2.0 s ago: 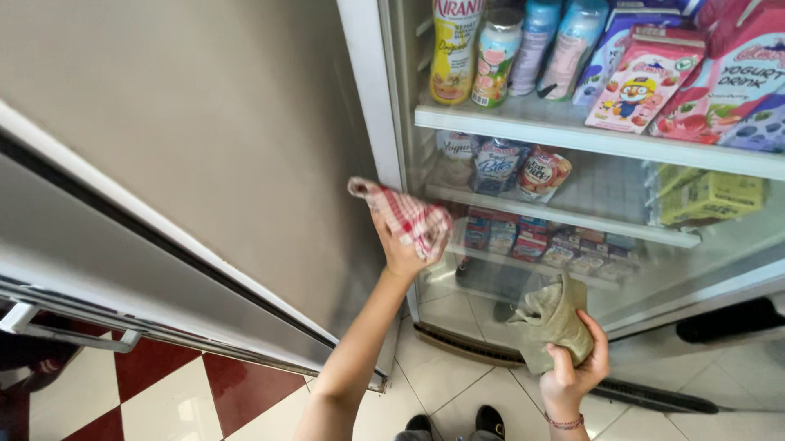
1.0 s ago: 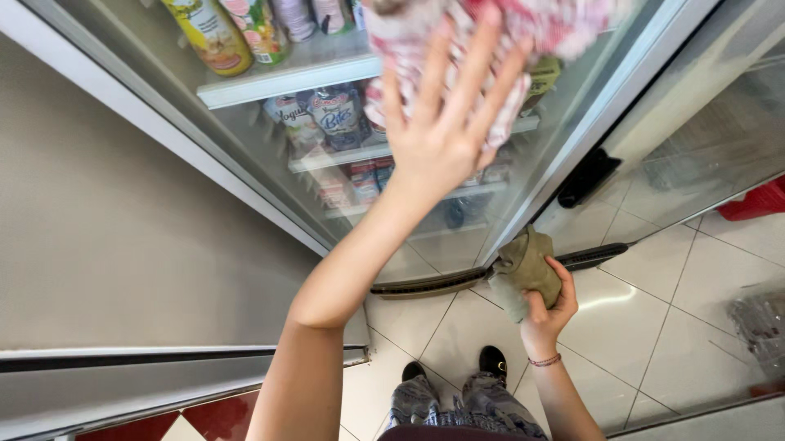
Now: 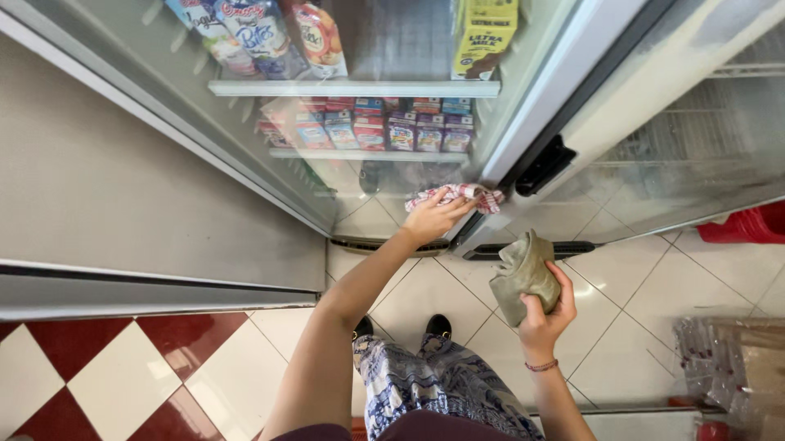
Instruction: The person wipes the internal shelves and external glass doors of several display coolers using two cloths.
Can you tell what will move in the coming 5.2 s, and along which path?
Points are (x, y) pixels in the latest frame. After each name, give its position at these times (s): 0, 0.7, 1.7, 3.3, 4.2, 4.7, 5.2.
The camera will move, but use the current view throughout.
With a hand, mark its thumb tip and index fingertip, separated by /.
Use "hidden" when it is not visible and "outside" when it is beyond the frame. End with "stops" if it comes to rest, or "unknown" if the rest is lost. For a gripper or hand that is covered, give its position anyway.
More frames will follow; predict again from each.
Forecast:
red and white checkered cloth: (456, 198) (309, 204) (146, 165) outside (554, 83) (407, 225) (320, 120)
olive green cloth: (525, 277) (449, 276) (376, 294) (394, 289) (417, 277) (430, 293) (408, 290)
left hand: (456, 216)/(479, 198) (319, 192)/(289, 197) (185, 169)/(146, 163) outside (537, 134)/(573, 96) (406, 239)/(427, 226) (332, 143)/(325, 122)
right hand: (529, 295)/(546, 265) (457, 290)/(462, 259) (384, 307)/(384, 277) (395, 304)/(407, 279) (419, 287)/(434, 267) (433, 302)/(449, 285) (411, 299)/(424, 278)

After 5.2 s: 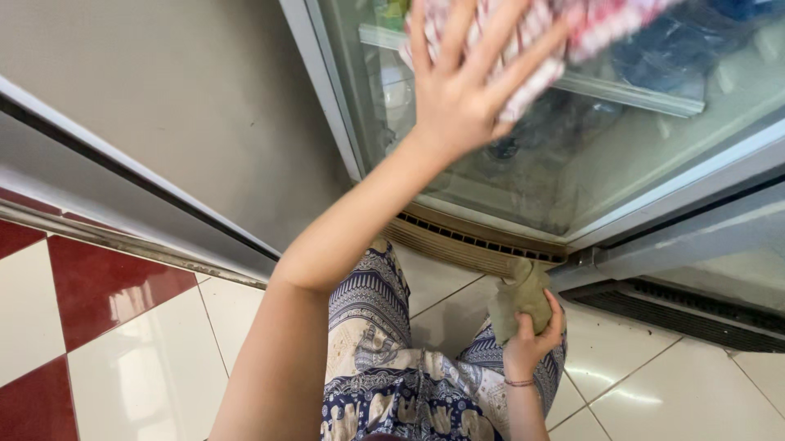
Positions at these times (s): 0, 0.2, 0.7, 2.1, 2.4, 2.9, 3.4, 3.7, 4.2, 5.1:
red and white checkered cloth: (534, 37) (457, 180) (370, 46) (588, 189) (621, 241) (604, 222) (518, 149) (519, 124) (608, 38) outside
olive green cloth: (520, 301) (511, 300) (492, 301) (502, 325) (499, 330) (500, 331) (513, 325) (545, 322) (624, 234) outside
left hand: (528, 76)/(549, 32) (453, 202)/(477, 189) (396, 59)/(374, 20) (581, 215)/(614, 203) (610, 257)/(641, 249) (585, 235)/(614, 228) (514, 167)/(547, 156) (505, 177)/(533, 115) (605, 54)/outside outside
right hand: (522, 313)/(544, 290) (513, 315)/(533, 291) (493, 312)/(510, 290) (509, 334)/(522, 319) (504, 339)/(518, 324) (504, 338)/(519, 322) (518, 335)/(530, 316) (565, 326)/(560, 285) (674, 192)/(568, 191) outside

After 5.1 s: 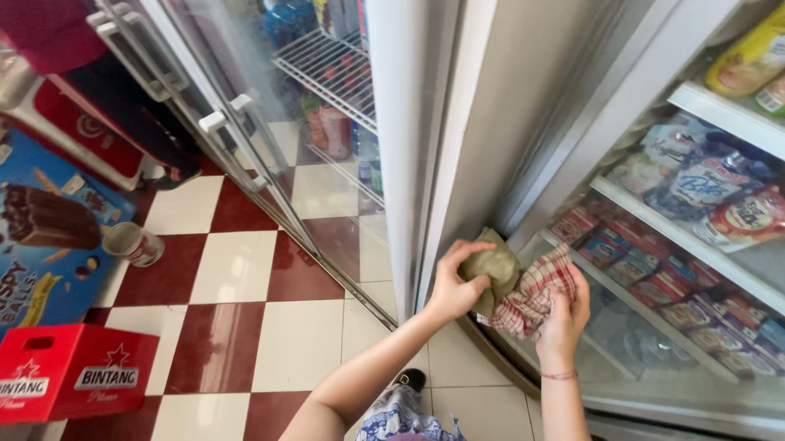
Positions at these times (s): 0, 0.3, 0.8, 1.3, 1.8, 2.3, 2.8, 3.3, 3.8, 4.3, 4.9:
red and white checkered cloth: (534, 294) (539, 296) (526, 306) (530, 296) (529, 309) (517, 374) (487, 437) outside (531, 424) outside outside
olive green cloth: (491, 269) (531, 261) (541, 264) (558, 255) (569, 262) (562, 333) (568, 416) outside outside outside outside
glass cooler door with silver frame: (669, 245) (669, 245) (734, 273) (763, 274) outside outside outside outside outside outside outside
left hand: (484, 280)/(492, 247) (525, 231)/(520, 194) (563, 234)/(545, 196) (588, 225)/(572, 189) (596, 237)/(577, 196) (584, 306)/(568, 263) (587, 399)/(591, 333) outside outside outside (574, 436)/outside
right hand: (555, 288)/(568, 264) (560, 284)/(574, 256) (556, 286)/(565, 265) (556, 282)/(581, 261) (552, 296)/(590, 275) (549, 356)/(578, 329) (510, 414)/(524, 401) (487, 422)/(499, 410) outside/(537, 436) outside outside

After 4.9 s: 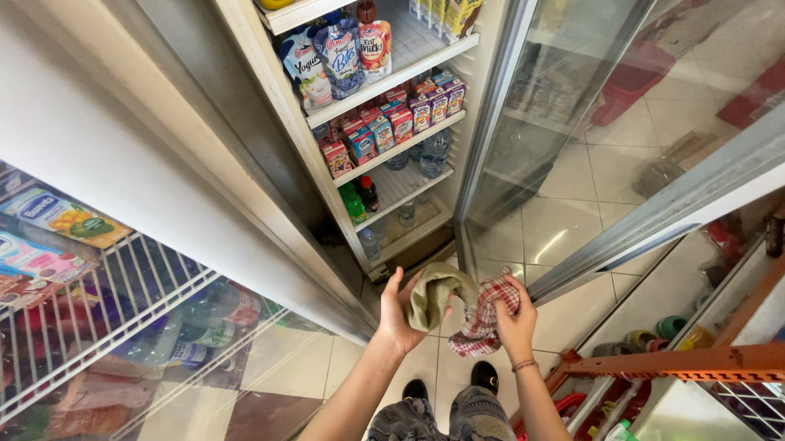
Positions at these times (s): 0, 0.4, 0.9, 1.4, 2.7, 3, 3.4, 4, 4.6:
red and white checkered cloth: (487, 316) (512, 323) (575, 324) (634, 275) (670, 202) (647, 202) (616, 200) (592, 188) (582, 189)
olive green cloth: (438, 294) (484, 285) outside outside outside outside outside outside outside
glass cooler door with silver frame: (601, 141) (637, 138) (729, 134) (726, 43) outside outside (691, 2) outside outside
left hand: (400, 271)/(433, 272) (467, 278)/(473, 254) outside (771, 196)/outside outside outside outside outside outside
right hand: (500, 298)/(505, 277) (527, 306)/(536, 281) (597, 319)/(612, 301) (676, 258)/(728, 253) (690, 202)/(754, 193) (663, 208)/(718, 190) (629, 198)/(656, 180) (600, 180)/(616, 161) (597, 179)/(609, 160)

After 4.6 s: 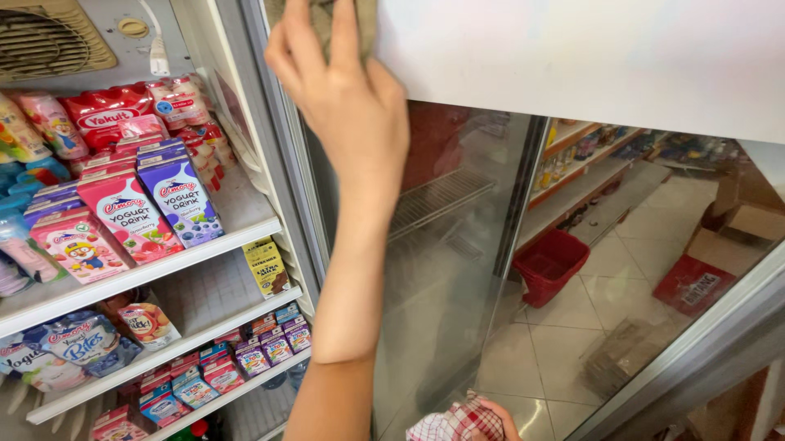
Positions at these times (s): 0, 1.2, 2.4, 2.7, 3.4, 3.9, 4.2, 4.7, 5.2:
red and white checkered cloth: (459, 423) (469, 415) (468, 420) (455, 403) (411, 410) (400, 439) outside outside outside
olive green cloth: (325, 27) (761, 187) (484, 274) (378, 151) (335, 211) (352, 314) (378, 302) (478, 340) hidden
left hand: (375, 65)/outside (714, 233)/(725, 220) (480, 305)/(499, 288) (379, 192)/(397, 171) (341, 232)/(347, 213) (363, 337)/(362, 329) (383, 320)/(390, 310) (476, 363)/(491, 354) (567, 246)/(598, 230)
right hand: (473, 410)/(486, 383) (493, 420)/(505, 400) (494, 416)/(499, 396) (474, 403)/(480, 380) (429, 407)/(434, 387) (422, 432)/(432, 411) outside/(462, 434) outside outside

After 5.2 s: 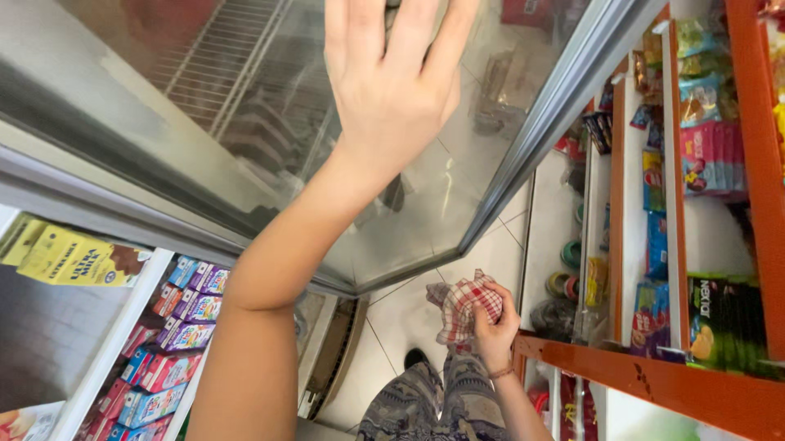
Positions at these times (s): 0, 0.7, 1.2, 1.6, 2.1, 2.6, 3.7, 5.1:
red and white checkered cloth: (466, 309) (497, 303) (497, 304) (461, 304) (425, 305) (429, 325) (425, 291) (460, 313)
olive green cloth: hidden hidden (444, 216) (473, 227) (249, 167) (328, 254) (366, 184) (348, 266)
left hand: (437, 47)/outside (503, 95)/(528, 66) (441, 238)/(443, 229) (461, 250)/(476, 243) (290, 205)/(273, 180) (346, 263)/(344, 254) (393, 197)/(387, 177) (333, 271)/(319, 271)
right hand: (478, 301)/(486, 285) (508, 301)/(517, 288) (506, 298)/(516, 285) (499, 283)/(485, 265) (453, 282)/(434, 272) (454, 298)/(437, 295) (433, 254)/(421, 267) (443, 286)/(437, 295)

